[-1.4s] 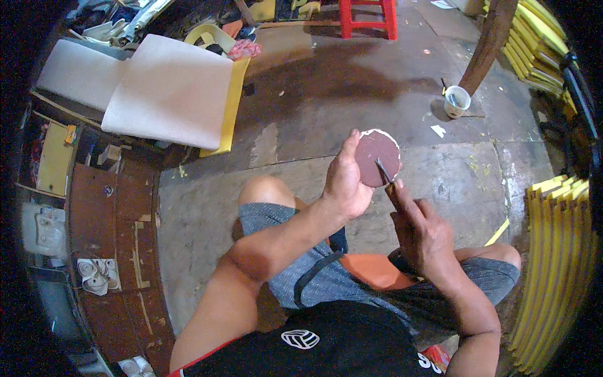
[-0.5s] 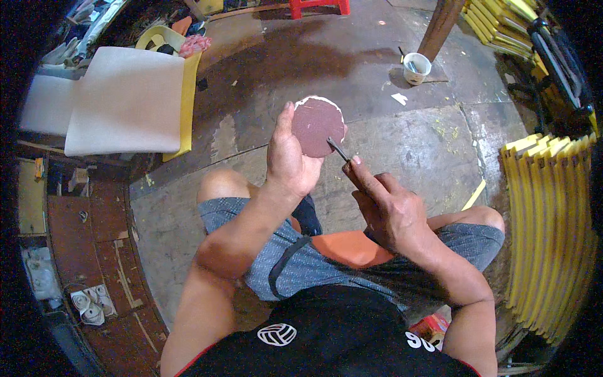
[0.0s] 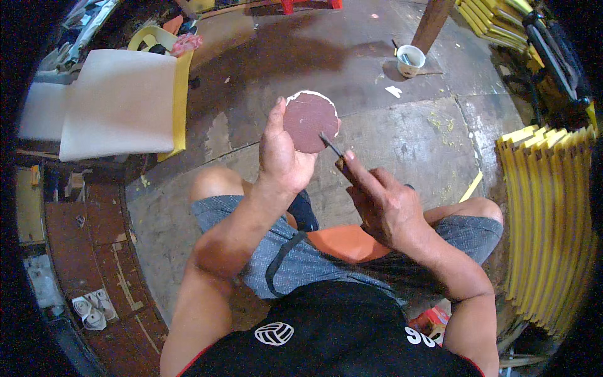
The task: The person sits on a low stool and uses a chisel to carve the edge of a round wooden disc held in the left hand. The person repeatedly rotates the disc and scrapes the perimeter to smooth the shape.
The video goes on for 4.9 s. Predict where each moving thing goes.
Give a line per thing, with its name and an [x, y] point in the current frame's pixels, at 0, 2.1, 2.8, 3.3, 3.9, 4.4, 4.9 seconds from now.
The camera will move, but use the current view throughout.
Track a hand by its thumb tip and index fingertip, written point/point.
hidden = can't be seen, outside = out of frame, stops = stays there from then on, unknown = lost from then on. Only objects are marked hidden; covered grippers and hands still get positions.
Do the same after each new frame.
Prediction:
round reddish-brown sanding disc: [310, 122] [318, 131] [305, 121] [311, 125] stops
right hand: [356, 191]/[349, 152] [360, 175]/[348, 165] [359, 178]/[346, 172] stops

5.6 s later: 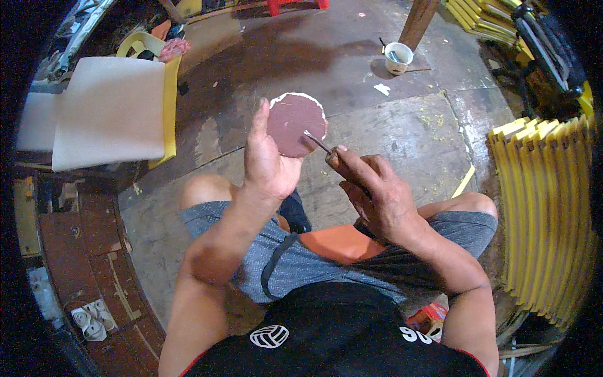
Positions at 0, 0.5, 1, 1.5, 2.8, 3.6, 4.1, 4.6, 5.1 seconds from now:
round reddish-brown sanding disc: [297, 125] [306, 131] [300, 127] [298, 125] [293, 124] [304, 131] [305, 131] [300, 132] [325, 173]
wooden-handled chisel: [338, 163] [333, 171] [332, 176] [333, 178] [336, 178] [346, 171] [341, 178] [361, 163] [366, 166]
left hand: [259, 99]/[293, 97] [273, 106]/[302, 104] [268, 104]/[297, 101] [268, 104]/[299, 100] [256, 101]/[286, 96] [269, 104]/[303, 104] [277, 106]/[307, 105] [270, 96]/[298, 101] [325, 140]/[341, 125]
right hand: [350, 186]/[345, 151] [343, 194]/[333, 158] [343, 196]/[333, 160] [343, 197]/[333, 160] [347, 199]/[338, 164] [358, 174]/[343, 169] [352, 179]/[339, 173] [376, 161]/[355, 155] [381, 157]/[355, 163]

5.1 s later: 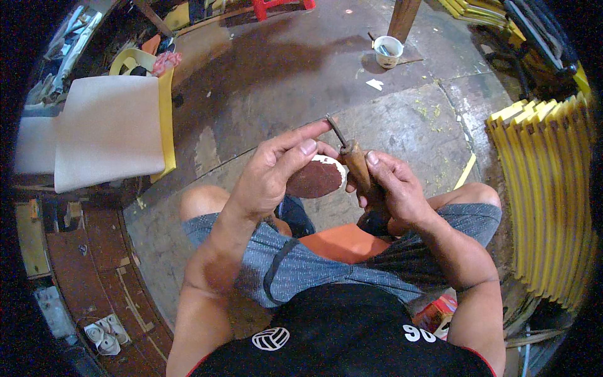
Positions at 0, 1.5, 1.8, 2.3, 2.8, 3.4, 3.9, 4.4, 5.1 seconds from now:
round reddish-brown sanding disc: [315, 177] [316, 174] [315, 175] [316, 175] [318, 178] [319, 176] [317, 172] [270, 127] [271, 124]
wooden-handled chisel: [357, 165] [358, 154] [360, 154] [362, 152] [362, 152] [357, 153] [352, 155] [354, 142] [334, 163]
left hand: [311, 143]/[327, 126] [309, 137]/[327, 115] [308, 137]/[328, 117] [307, 139]/[328, 121] [310, 141]/[333, 126] [311, 140]/[333, 133] [305, 133]/[327, 137] [232, 105]/[266, 99] [234, 108]/[269, 102]
right hand: [371, 155]/[346, 163] [356, 167]/[364, 147] [357, 170]/[369, 144] [358, 169]/[371, 143] [359, 169]/[371, 142] [359, 171]/[370, 142] [357, 174]/[364, 144] [362, 169]/[367, 144] [348, 185]/[349, 155]

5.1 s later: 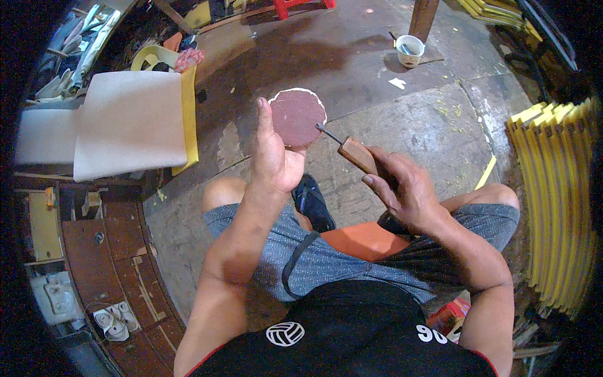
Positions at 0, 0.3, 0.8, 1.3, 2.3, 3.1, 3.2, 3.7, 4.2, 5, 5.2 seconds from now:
round reddish-brown sanding disc: [297, 118] [298, 117] [302, 119] [305, 121] [312, 125] [312, 122] [316, 125] [316, 123] [311, 123] [306, 121] [300, 118]
left hand: [261, 101]/[295, 96] [264, 103]/[294, 97] [269, 105]/[296, 99] [269, 107]/[297, 101] [271, 109]/[300, 102] [275, 109]/[303, 103] [278, 109]/[306, 104] [277, 109]/[303, 100] [269, 106]/[299, 97] [267, 105]/[295, 97] [263, 104]/[291, 95]

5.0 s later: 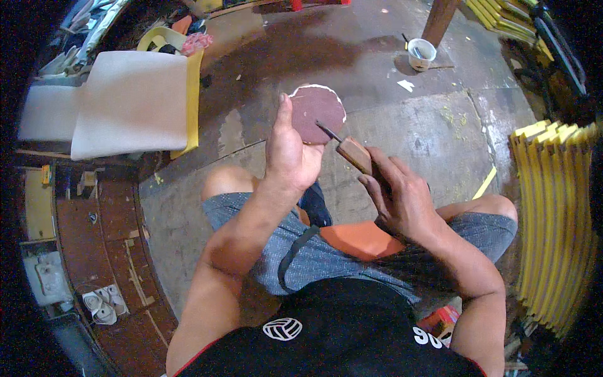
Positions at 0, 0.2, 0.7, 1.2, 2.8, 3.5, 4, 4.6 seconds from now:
right hand: [369, 181]/[372, 151] [370, 185]/[373, 156] [369, 184]/[372, 154] [366, 183]/[371, 153] [380, 169]/[372, 192] [378, 166]/[374, 195] [376, 167]/[373, 193] [373, 169]/[368, 194]

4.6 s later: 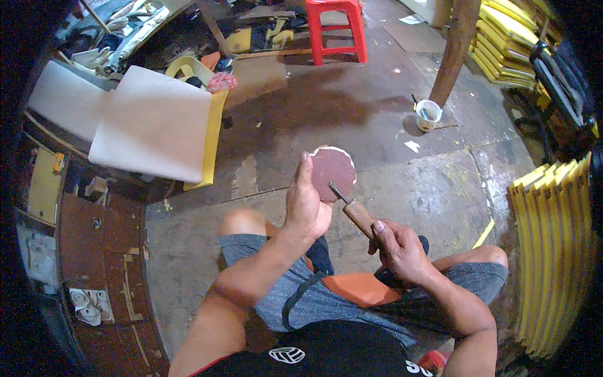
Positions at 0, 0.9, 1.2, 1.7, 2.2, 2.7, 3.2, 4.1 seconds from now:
wooden-handled chisel: [361, 218] [364, 222] [365, 224] [362, 220] [359, 215] [360, 214] [401, 189] [359, 214]
right hand: [378, 225]/[372, 246] [382, 225]/[376, 244] [383, 226]/[378, 249] [381, 223]/[377, 248] [380, 223]/[375, 245] [380, 220]/[375, 245] [414, 205]/[405, 197] [372, 242]/[369, 209]

